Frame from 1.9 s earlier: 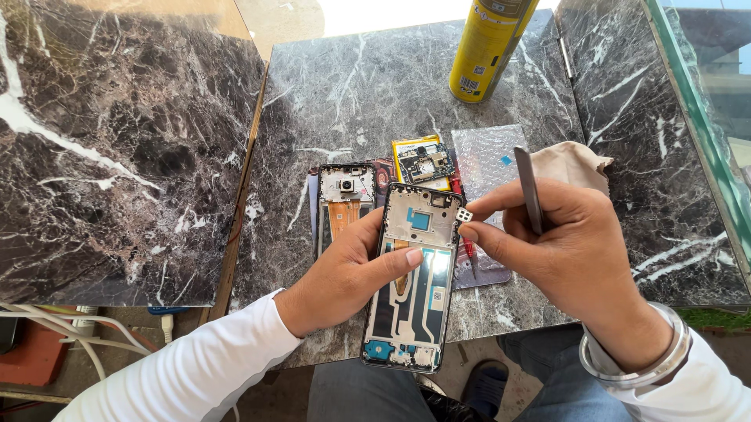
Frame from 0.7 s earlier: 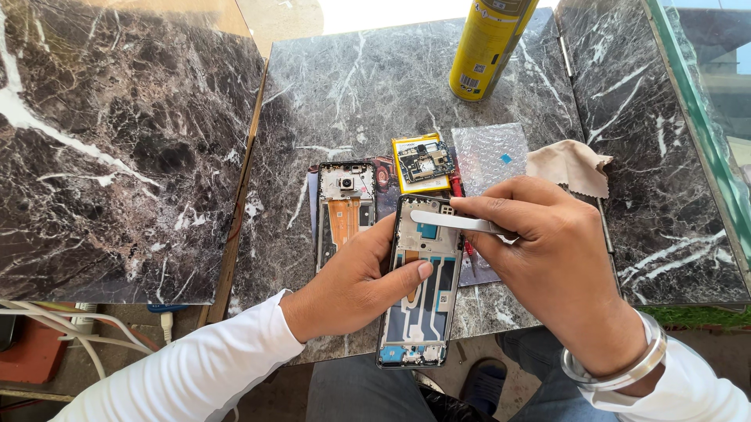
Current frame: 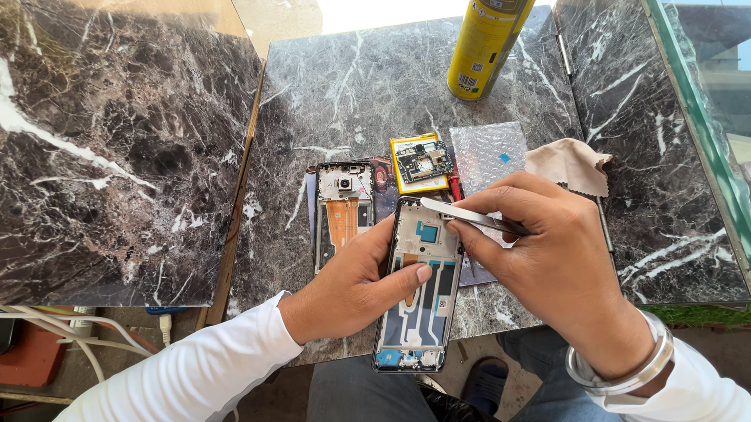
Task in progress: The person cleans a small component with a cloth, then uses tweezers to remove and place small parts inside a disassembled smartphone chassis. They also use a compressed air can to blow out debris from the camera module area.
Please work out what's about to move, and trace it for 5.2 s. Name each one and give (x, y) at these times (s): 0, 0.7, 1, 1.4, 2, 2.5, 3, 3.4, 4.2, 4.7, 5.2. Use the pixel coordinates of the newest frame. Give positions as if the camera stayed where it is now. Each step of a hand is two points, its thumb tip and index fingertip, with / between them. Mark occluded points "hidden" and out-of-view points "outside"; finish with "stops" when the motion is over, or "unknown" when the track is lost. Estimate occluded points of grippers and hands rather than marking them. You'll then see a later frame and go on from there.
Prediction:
smartphone chassis with blue film patches: (419, 284) (423, 288) (425, 290) (425, 290) (426, 292) (426, 293) (423, 289) (424, 287) (423, 284) (412, 262) (351, 200)
metal tweezers: (481, 219) (495, 187) (490, 194) (484, 198) (485, 198) (485, 200) (490, 189) (492, 188) (495, 184) (561, 148) (510, 183)
small white four-hole square piece: (449, 214) (453, 218) (452, 221) (453, 222) hidden hidden (452, 218) hidden hidden (431, 188) (346, 118)
left hand: (425, 270)/(440, 230) (428, 278)/(443, 242) (429, 280)/(443, 246) (430, 281)/(444, 246) (431, 283)/(443, 249) (432, 285)/(445, 253) (425, 279)/(442, 240) (426, 279)/(443, 244) (426, 274)/(442, 238) (412, 249)/(420, 223) (341, 180)/(350, 162)
right hand: (458, 226)/(463, 205) (457, 236)/(467, 202) (457, 241)/(464, 212) (454, 240)/(461, 219) (456, 236)/(459, 220) (457, 234)/(457, 221) (478, 216)/(456, 205) (464, 225)/(455, 210) (461, 220)/(454, 205) (525, 167)/(517, 157) (467, 202)/(464, 158)

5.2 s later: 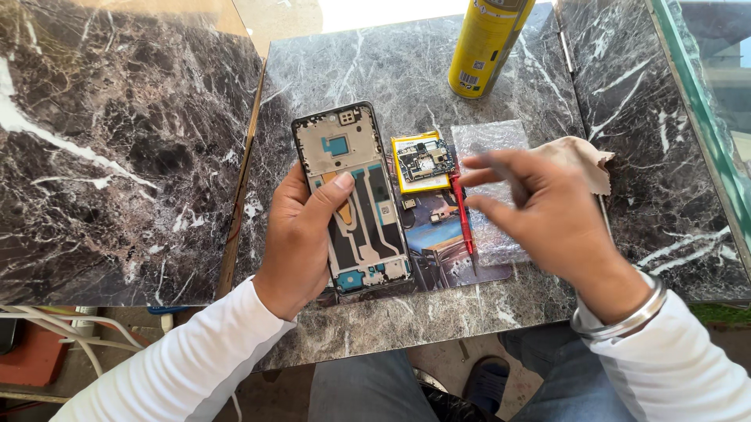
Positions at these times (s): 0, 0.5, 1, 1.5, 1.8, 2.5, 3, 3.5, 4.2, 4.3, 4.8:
smartphone chassis with blue film patches: (352, 199) (356, 202) (393, 236) (412, 264) (413, 268) (416, 273) (415, 272) (416, 274) (416, 277) (417, 279) (419, 285)
metal tweezers: (512, 182) (457, 207) (528, 159) (550, 160) (524, 184) (477, 219) (492, 202) (484, 214) (499, 193) (500, 190) (502, 175)
small white four-hole square piece: (347, 117) (352, 121) (408, 161) (442, 199) (445, 203) hidden hidden hidden hidden hidden hidden
small dark earpiece speaker: (441, 215) (440, 212) (470, 193) (474, 199) (466, 201) (458, 205) (452, 208) (448, 209) hidden hidden hidden
left hand: (342, 179)/(351, 161) (346, 184)/(355, 164) (394, 219)/(404, 200) (417, 253)/(429, 231) (421, 257)/(433, 233) (426, 262)/(435, 245) (424, 263)/(438, 237) (425, 263)/(438, 238) (426, 267)/(440, 243) (423, 267)/(439, 246) (428, 273)/(443, 248)
right hand: (469, 201)/(465, 156) (443, 223)/(427, 188) (483, 199)/(494, 174) (486, 212)/(511, 184) (468, 214)/(496, 197) (467, 218)/(480, 216) (461, 220)/(489, 210) (456, 226)/(481, 220) (459, 211)/(483, 207) (458, 212)/(480, 208) (464, 218)/(487, 213)

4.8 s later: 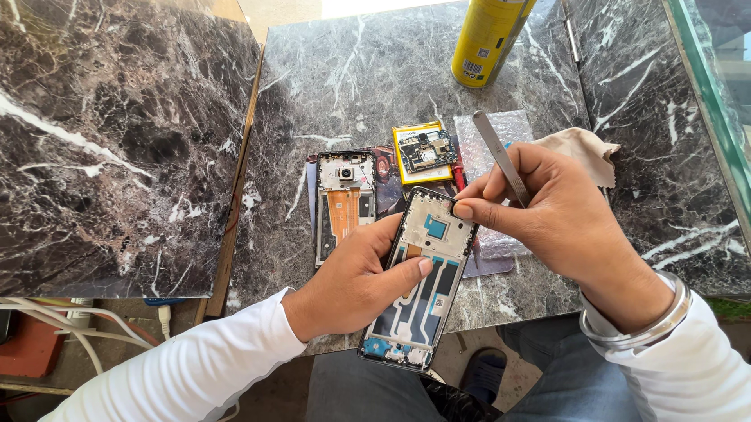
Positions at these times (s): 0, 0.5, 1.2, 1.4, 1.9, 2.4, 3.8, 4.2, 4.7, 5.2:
smartphone chassis with blue film patches: (420, 278) (411, 284) (400, 299) (398, 297) (396, 293) (395, 290) (403, 294) (402, 295) (404, 299) (404, 302)
metal tweezers: (506, 166) (514, 159) (500, 167) (494, 172) (497, 180) (484, 195) (494, 184) (493, 187) (489, 180) (502, 178)
small dark earpiece speaker: hidden (451, 212) (437, 220) (432, 225) (434, 233) (432, 230) (428, 227) stops
left hand: (429, 265)/(444, 241) (417, 241)/(437, 240) (408, 226)/(428, 232) (416, 230)/(433, 240) (422, 235)/(421, 246) (417, 236)/(412, 253) (419, 243)/(418, 244) (416, 244)/(418, 247) (417, 247)/(418, 239) (417, 241)/(423, 240)
right hand: (466, 210)/(490, 205) (464, 207)/(486, 204) (459, 210)/(480, 208) (456, 218)/(477, 215) (460, 224)/(477, 214) (446, 238)/(463, 225) (455, 231)/(479, 218) (450, 233)/(479, 218) (444, 227)/(479, 215) (463, 224)/(494, 212)

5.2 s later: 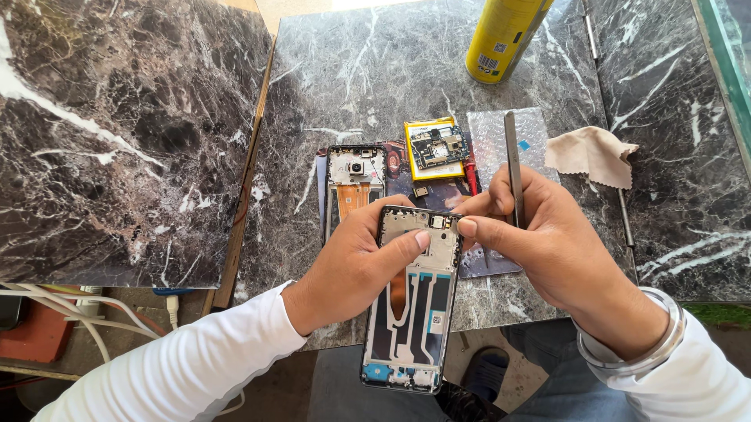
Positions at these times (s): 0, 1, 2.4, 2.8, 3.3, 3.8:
smartphone chassis with blue film patches: (412, 299) (397, 289) (412, 298) (410, 299) (415, 303) (425, 306)
metal tweezers: (515, 176) (500, 193) (513, 173) (513, 173) (507, 174) (501, 176)
left hand: (427, 238)/(433, 237) (424, 235)/(418, 242) (409, 225)/(431, 218) (408, 222)/(427, 220) (413, 223)/(429, 220) (418, 230)/(436, 223)
right hand: (473, 222)/(506, 211) (449, 237)/(487, 226) (463, 212)/(499, 204) (465, 209)/(499, 201) (468, 205)/(492, 201) (456, 215)/(489, 207)

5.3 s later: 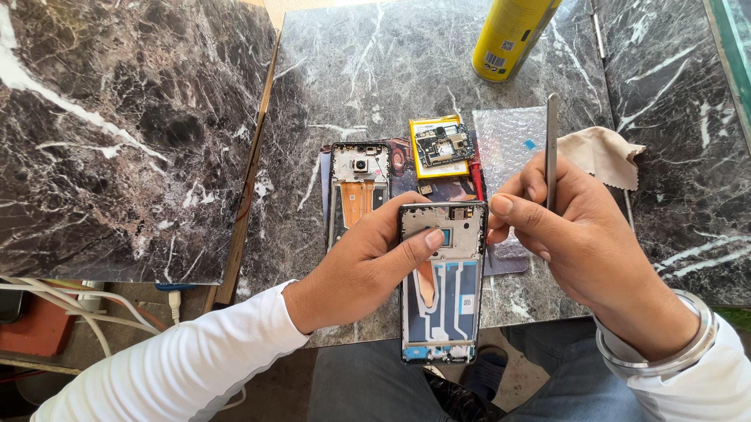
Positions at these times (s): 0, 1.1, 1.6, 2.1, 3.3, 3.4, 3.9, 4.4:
smartphone chassis with blue film patches: (442, 282) (473, 193) (464, 202) (451, 200) (466, 257) stops
metal tweezers: (552, 162) (502, 268) (575, 211) (538, 170) (537, 156) (537, 157) (540, 156) (543, 155)
small dark earpiece speaker: (460, 213) hidden hidden (438, 122) (490, 182) (490, 185) stops
left hand: (436, 239)/(451, 230) (362, 170)/(417, 160) (373, 169)/(423, 159) (419, 208)/(429, 164) (443, 259)/(463, 212) (444, 262)/(465, 212) stops
right hand: (510, 201)/(536, 202) (488, 246)/(489, 218) (502, 218)/(510, 196) (491, 209)/(500, 189) (516, 186)/(493, 172) (512, 190)/(494, 175) (509, 196)/(497, 180) (512, 194)/(497, 181)

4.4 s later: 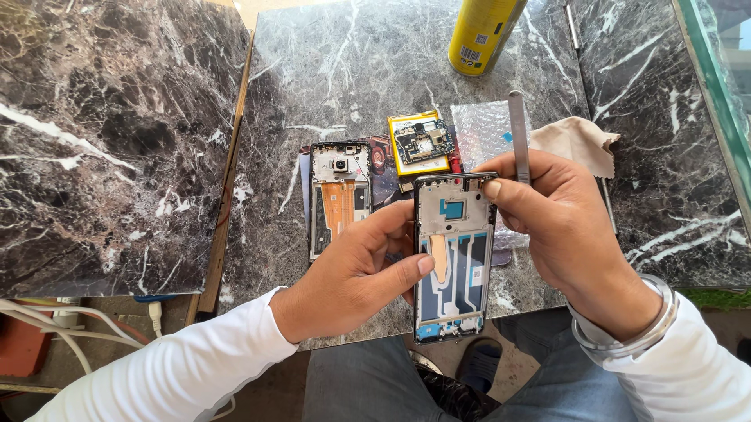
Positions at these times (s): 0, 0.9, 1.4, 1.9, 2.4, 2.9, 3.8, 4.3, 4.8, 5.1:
smartphone chassis with blue film patches: (453, 257) (452, 262) (435, 241) (428, 231) (428, 232) (430, 235) (434, 246) stops
metal tweezers: (521, 148) (502, 153) (552, 122) (560, 133) (521, 153) (543, 169) (539, 169) (542, 170) (551, 162) (554, 168)
small dark earpiece speaker: (472, 184) (455, 171) (447, 164) (440, 154) (443, 158) (445, 160) (463, 177) (464, 175) hidden hidden
left hand: (429, 261)/(448, 213) (430, 263)/(449, 218) (409, 237)/(425, 199) (401, 227)/(417, 186) (403, 227)/(419, 183) (405, 229)/(423, 185) (416, 246)/(429, 204) stops
right hand: (492, 188)/(478, 175) (473, 189)/(465, 182) (529, 146)/(516, 117) (527, 150)/(518, 137) (508, 176)/(489, 173) (576, 127)/(535, 174) (497, 186)/(488, 175) (504, 183)/(493, 179) (516, 167)/(506, 163) (504, 182)/(499, 176)

